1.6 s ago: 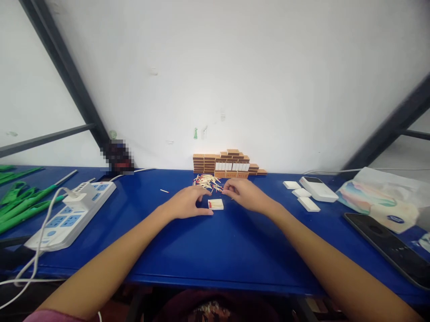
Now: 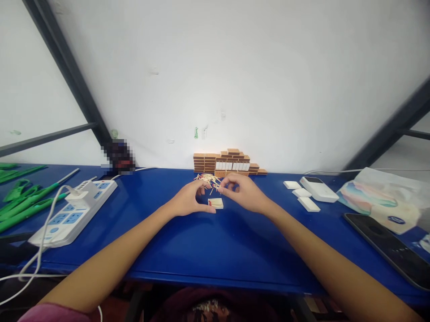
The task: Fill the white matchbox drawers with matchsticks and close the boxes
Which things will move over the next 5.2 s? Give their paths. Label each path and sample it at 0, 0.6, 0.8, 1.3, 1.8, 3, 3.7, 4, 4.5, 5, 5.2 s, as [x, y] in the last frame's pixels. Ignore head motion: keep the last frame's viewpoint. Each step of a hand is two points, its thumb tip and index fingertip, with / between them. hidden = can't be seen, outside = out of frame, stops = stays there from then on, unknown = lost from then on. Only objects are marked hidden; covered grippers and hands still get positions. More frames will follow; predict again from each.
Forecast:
small bunch of matchsticks: hidden [235, 197] [235, 196] [226, 193] [226, 194] [217, 204] hidden hidden hidden hidden hidden
left hand: [216, 213]/[211, 191] [213, 207]/[208, 199] [209, 205]/[202, 199] [211, 209]/[204, 202] [211, 208]/[204, 201] [216, 214]/[209, 206] [216, 215]/[209, 207] [216, 217]/[210, 208] [214, 213]/[208, 206] stops
right hand: [217, 189]/[221, 191] [234, 192]/[233, 193] [236, 198]/[238, 197] [227, 195]/[229, 193] [228, 195]/[230, 196] [223, 202]/[220, 202] [228, 186]/[229, 187] [227, 189]/[228, 193] [218, 203]/[219, 207] [218, 203]/[220, 207] [217, 196]/[221, 201]

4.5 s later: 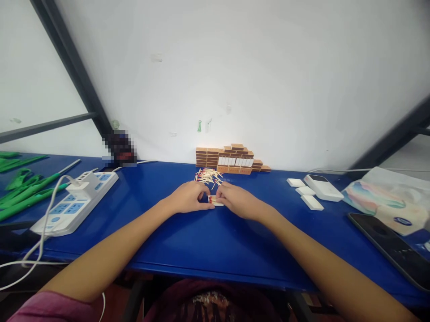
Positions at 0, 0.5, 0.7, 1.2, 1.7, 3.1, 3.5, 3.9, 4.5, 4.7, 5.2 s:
right hand: [220, 197]/[220, 201] [219, 197]/[222, 201] [219, 191]/[223, 195] [222, 181]/[221, 182] [223, 181]/[225, 186] [222, 180]/[226, 185] [224, 184]/[229, 190] [223, 187]/[231, 194] [228, 188]/[233, 191] [230, 189]/[234, 192] [220, 185]/[224, 183]

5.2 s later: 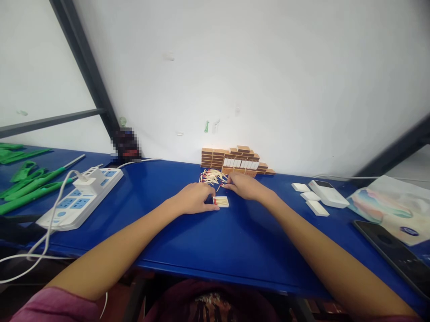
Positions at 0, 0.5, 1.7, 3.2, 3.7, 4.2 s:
white matchbox drawer: [221, 202] [221, 202] [220, 201] [214, 196] stops
small bunch of matchsticks: [224, 186] [224, 186] [218, 199] hidden hidden hidden
left hand: [219, 209]/[212, 201] [219, 209]/[213, 201] [220, 209]/[211, 201] [213, 201]/[207, 195] stops
right hand: [225, 186]/[229, 185] [226, 185]/[229, 187] [220, 199]/[223, 202] [222, 184]/[225, 189] [226, 182]/[228, 180] [226, 182]/[230, 183]

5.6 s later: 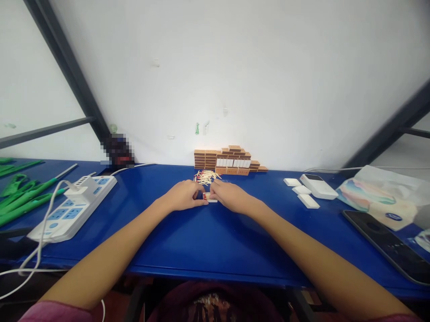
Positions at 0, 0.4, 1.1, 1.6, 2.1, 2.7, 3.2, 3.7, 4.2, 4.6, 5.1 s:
right hand: [210, 197]/[213, 196] [208, 196]/[211, 197] [209, 200]/[211, 202] [218, 181]/[219, 184] [212, 199]/[215, 199] [213, 199]/[212, 200] [221, 178]/[221, 181] [215, 179]/[219, 183] [217, 183]/[219, 187] [210, 194]/[215, 199] [210, 196]/[213, 198]

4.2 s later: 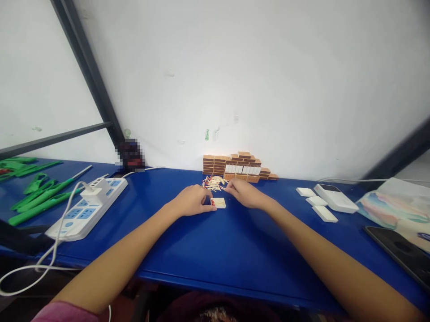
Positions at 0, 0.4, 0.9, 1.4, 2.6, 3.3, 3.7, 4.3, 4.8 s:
white matchbox drawer: [218, 203] [219, 204] [218, 205] [218, 204] [225, 201] [227, 206] stops
orange matchbox sleeve: [265, 169] [265, 169] [265, 169] [265, 169] [265, 169] [265, 169] [273, 166] [226, 182] [226, 183]
left hand: [217, 209]/[211, 203] [217, 210]/[209, 206] [217, 210]/[211, 204] [217, 211]/[212, 203] [224, 209]/[217, 203] [226, 213]/[221, 207] [226, 210]/[223, 193] [222, 194]/[218, 174] [219, 191]/[218, 179]
right hand: [226, 189]/[228, 193] [219, 200]/[224, 205] [220, 202]/[222, 205] [221, 201]/[222, 204] [256, 183]/[260, 189] [279, 168]/[282, 176] [277, 162]/[279, 169] [233, 177]/[236, 188] [232, 179]/[234, 189]

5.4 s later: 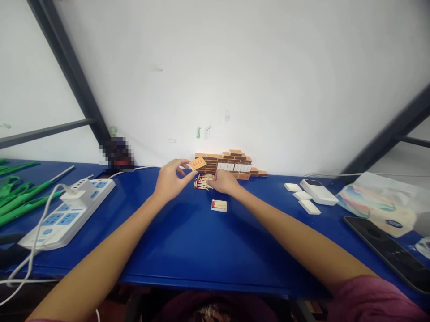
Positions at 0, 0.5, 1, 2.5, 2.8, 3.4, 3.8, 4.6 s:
orange matchbox sleeve: [198, 164] [198, 165] [201, 169] [203, 173] stops
small bunch of matchsticks: hidden [211, 186] [222, 190] [220, 203] [219, 203] hidden hidden hidden
left hand: [196, 172]/[192, 164] [196, 174]/[192, 165] [199, 177]/[195, 168] [199, 181]/[198, 170] stops
right hand: [208, 182]/[214, 185] [212, 187]/[215, 189] [230, 193]/[234, 194] [228, 202]/[230, 203] [224, 201]/[224, 201] [227, 206]/[232, 206] [229, 205]/[231, 210] [227, 201]/[227, 204]

